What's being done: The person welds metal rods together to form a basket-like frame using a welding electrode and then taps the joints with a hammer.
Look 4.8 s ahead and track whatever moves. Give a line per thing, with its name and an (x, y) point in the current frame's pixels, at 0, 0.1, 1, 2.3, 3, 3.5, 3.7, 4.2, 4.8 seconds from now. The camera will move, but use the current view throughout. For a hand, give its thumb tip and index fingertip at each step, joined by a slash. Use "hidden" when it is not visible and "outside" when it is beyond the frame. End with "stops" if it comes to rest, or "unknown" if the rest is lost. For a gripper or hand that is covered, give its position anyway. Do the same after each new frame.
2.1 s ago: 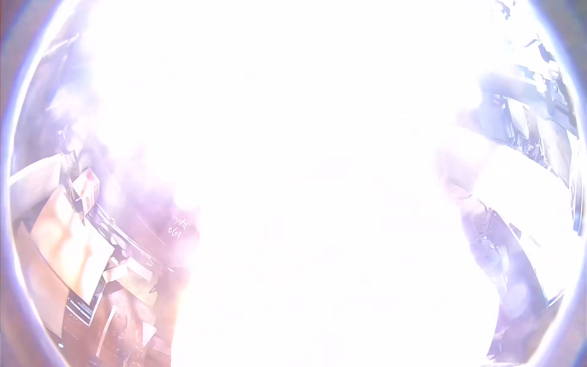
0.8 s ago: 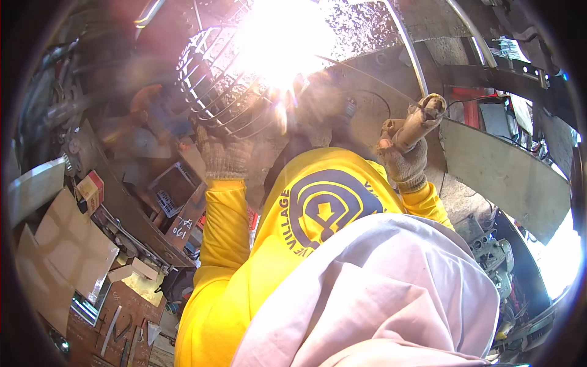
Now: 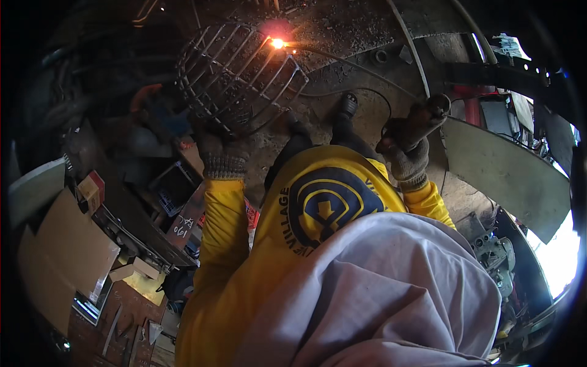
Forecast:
metal rod basket frame: (240, 78) (240, 78) (239, 79) (219, 95) (230, 89) (242, 86) stops
welding electrode holder with electrode: (422, 121) (420, 121) (415, 120) (436, 120) (435, 131) (417, 138) (415, 137) (411, 136) (420, 137)
left hand: (190, 110)/(219, 89) (189, 110)/(221, 91) (190, 115)/(210, 96) (183, 122)/(200, 103) (186, 127)/(211, 107) (202, 110)/(223, 112) (200, 111)/(219, 114) (201, 112)/(220, 116) (206, 118)/(223, 111)
right hand: (384, 143)/(389, 125) (382, 144)/(387, 126) (380, 140)/(384, 123) (399, 138)/(403, 118) (397, 147)/(401, 129) (381, 156)/(388, 136) (380, 155)/(386, 136) (378, 155)/(383, 136) (382, 151)/(390, 133)

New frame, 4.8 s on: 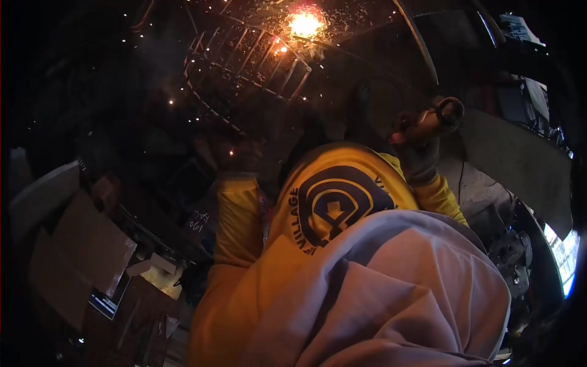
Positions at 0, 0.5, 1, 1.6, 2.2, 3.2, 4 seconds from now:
welding electrode holder with electrode: (433, 122) (424, 122) (422, 120) (429, 119) (422, 118) (424, 119) (417, 118)
left hand: (212, 111)/(229, 104) (209, 107)/(229, 104) (209, 103)/(224, 109) (208, 113)/(236, 100) (208, 103)/(227, 105) (209, 110)/(227, 101) (203, 118)/(221, 118)

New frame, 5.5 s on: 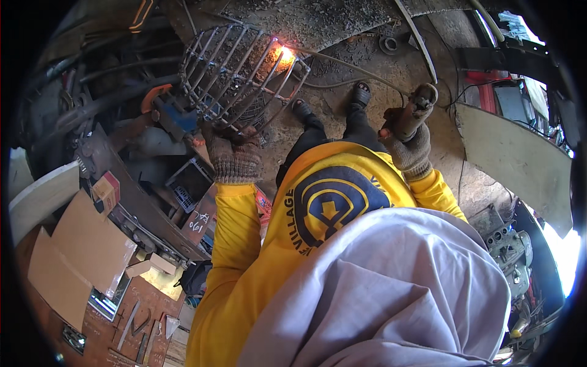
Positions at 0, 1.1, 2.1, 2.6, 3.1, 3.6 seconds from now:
metal rod basket frame: (243, 78) (244, 77) (244, 79) (224, 90) (217, 97) (229, 77)
welding electrode holder with electrode: (415, 112) (417, 114) (436, 108) (443, 107) (442, 104) (434, 116)
left hand: (205, 118)/(220, 123) (208, 111)/(220, 119) (207, 114)/(234, 98) (197, 115)/(218, 107) (189, 131)/(206, 108) (193, 117)/(211, 102)
right hand: (381, 135)/(389, 117) (383, 135)/(391, 122) (397, 126)/(403, 109) (406, 122)/(410, 106) (405, 122)/(410, 105) (398, 135)/(403, 116)

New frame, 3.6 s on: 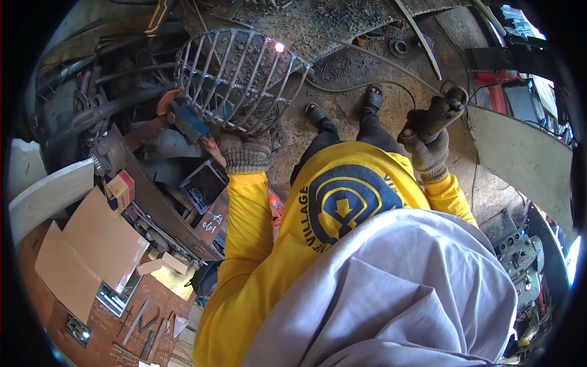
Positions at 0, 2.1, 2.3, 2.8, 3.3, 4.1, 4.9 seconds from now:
metal rod basket frame: (241, 80) (253, 75) stops
welding electrode holder with electrode: (440, 114) (423, 120) (421, 119) (419, 117) (424, 116) stops
left hand: (208, 117)/(224, 103) (218, 107)/(240, 87) (213, 108)/(235, 86) (220, 111)/(244, 95) (217, 106)/(242, 88) (220, 111)/(250, 93) (226, 111)/(249, 99)
right hand: (405, 134)/(411, 116) (395, 132)/(400, 113) stops

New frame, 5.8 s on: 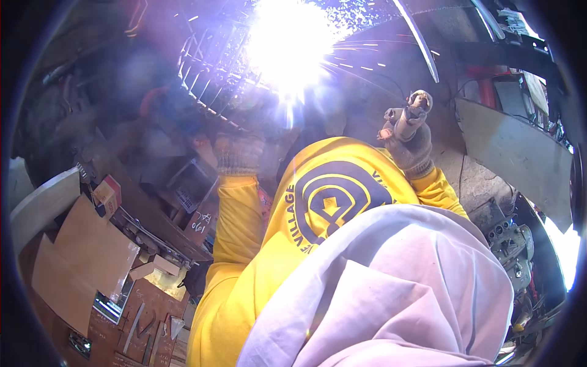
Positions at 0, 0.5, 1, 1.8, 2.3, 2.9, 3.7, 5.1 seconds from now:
metal rod basket frame: (238, 74) (238, 76) (238, 75) (239, 75) (238, 75) (239, 75) (216, 82) (226, 73)
welding electrode holder with electrode: (413, 116) (419, 116) (412, 119) (417, 115) (414, 111) (412, 108) (436, 104) (422, 117)
left hand: (231, 113)/(238, 110) (213, 112)/(232, 96) (204, 111)/(228, 94) (214, 107)/(242, 92) (201, 109)/(229, 88) (218, 124)/(229, 111) (195, 114)/(215, 90) (200, 111)/(215, 91)
right hand: (383, 131)/(390, 115) (387, 130)/(393, 110) (384, 134)/(389, 115) (384, 132)/(391, 111) (382, 131)/(390, 109) (382, 129)/(390, 109) (399, 122)/(404, 104) (389, 138)/(396, 118)

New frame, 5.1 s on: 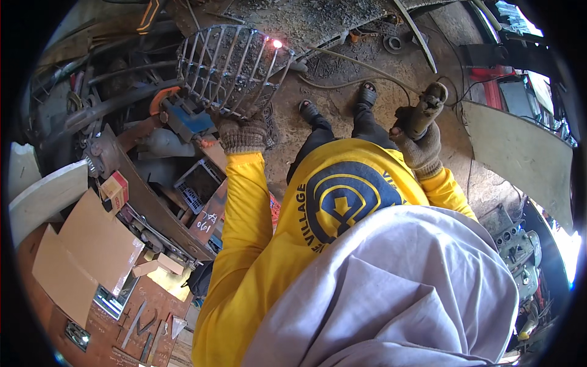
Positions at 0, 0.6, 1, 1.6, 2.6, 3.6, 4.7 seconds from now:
welding electrode holder with electrode: (425, 111) (411, 103) (410, 103) (409, 104) (409, 104) (417, 102) (428, 99)
left hand: (208, 106)/(223, 87) (220, 96)/(232, 82) (222, 102)/(238, 88) (223, 104)/(240, 91) (219, 102)/(239, 85) (222, 102)/(244, 82) (194, 108)/(214, 81)
right hand: (393, 133)/(399, 113) (384, 127)/(392, 107) (383, 126)/(390, 105) (387, 122)/(389, 101) (384, 129)/(389, 108) (387, 122)/(398, 96) (393, 122)/(400, 104)

